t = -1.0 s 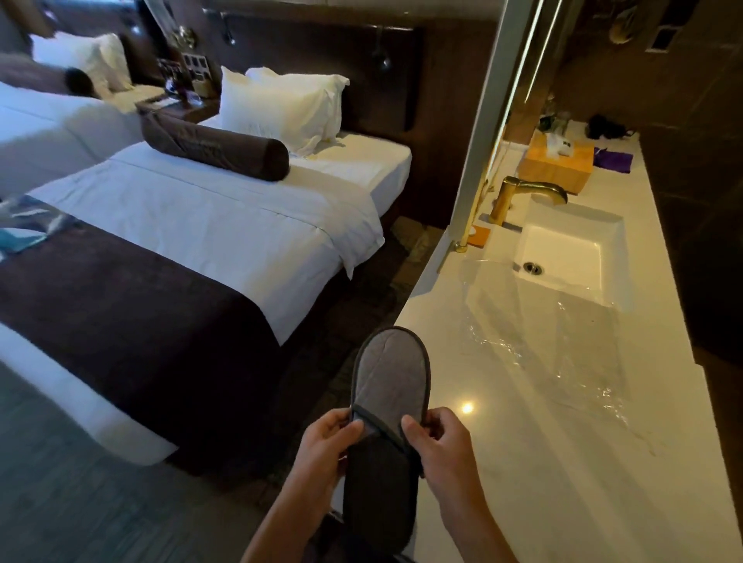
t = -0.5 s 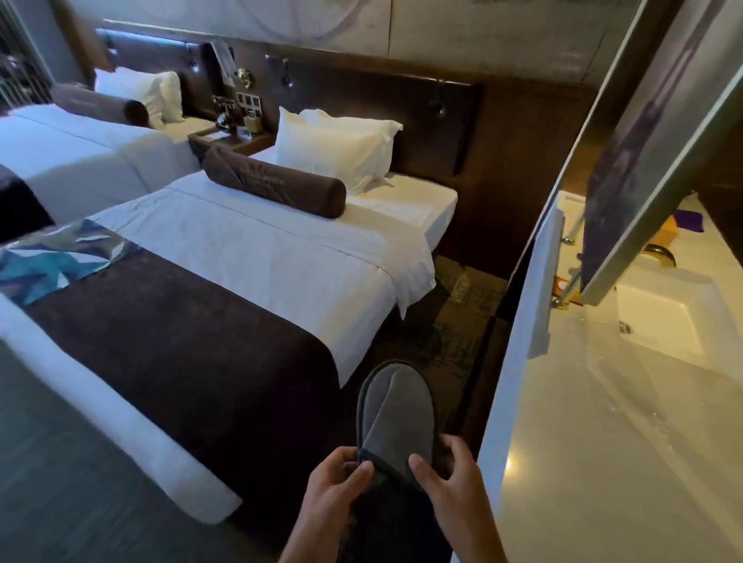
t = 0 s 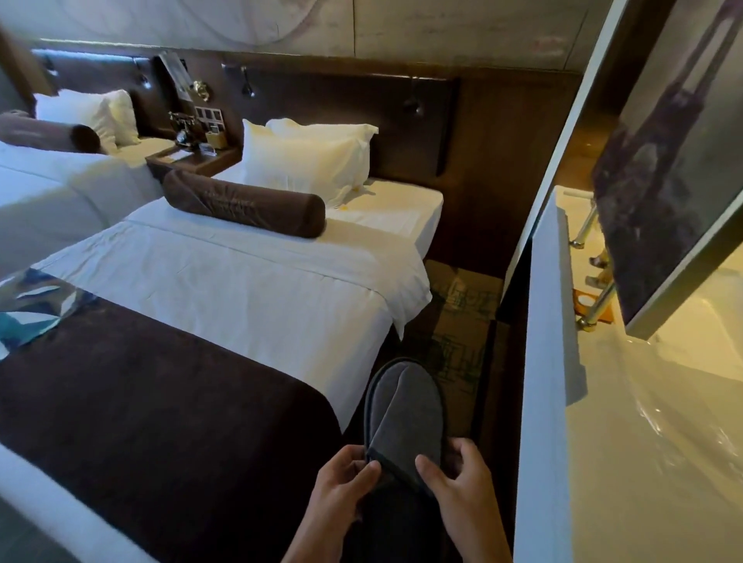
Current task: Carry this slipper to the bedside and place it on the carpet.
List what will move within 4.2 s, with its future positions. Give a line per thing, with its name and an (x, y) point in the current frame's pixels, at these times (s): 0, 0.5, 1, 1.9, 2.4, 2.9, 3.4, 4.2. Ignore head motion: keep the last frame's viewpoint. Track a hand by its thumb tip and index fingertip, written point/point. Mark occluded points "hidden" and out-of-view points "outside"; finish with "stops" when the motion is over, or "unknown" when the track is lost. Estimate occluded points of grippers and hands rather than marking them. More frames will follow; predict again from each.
gray slipper: (403, 470) (420, 330) (434, 254) (456, 255) (455, 316) (464, 347) (460, 359) (457, 377)
left hand: (379, 471)/(382, 468) (408, 323)/(408, 325) (420, 250)/(426, 250) (449, 246)/(451, 246) (449, 308)/(450, 310) (459, 342)/(461, 342) (452, 347)/(463, 354) (444, 353)/(444, 350)
right hand: (414, 455)/(433, 443) (431, 316)/(448, 314) (441, 244)/(454, 247) (464, 249)/(473, 255) (461, 311)/(465, 314) (469, 341)/(477, 345) (464, 354)/(471, 357) (464, 380)/(466, 378)

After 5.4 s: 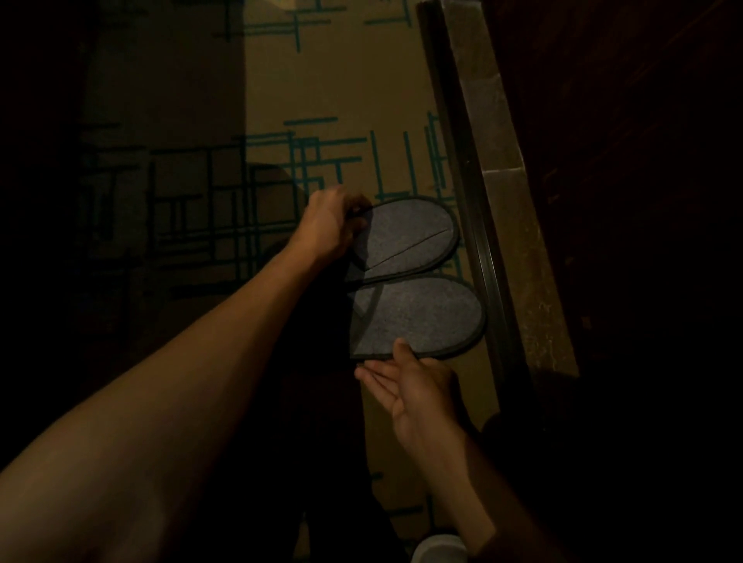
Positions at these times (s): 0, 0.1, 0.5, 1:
gray slipper: (381, 318) (377, 317) (367, 320) (358, 316)
gray slipper: (362, 247) (359, 246) (355, 247) (344, 242)
left hand: (359, 221)/(364, 207) (356, 217)/(361, 203) (349, 220)/(353, 205) (334, 219)/(335, 208)
right hand: (392, 342)/(385, 353) (394, 339)/(378, 360) (378, 340)/(353, 368) (366, 339)/(341, 365)

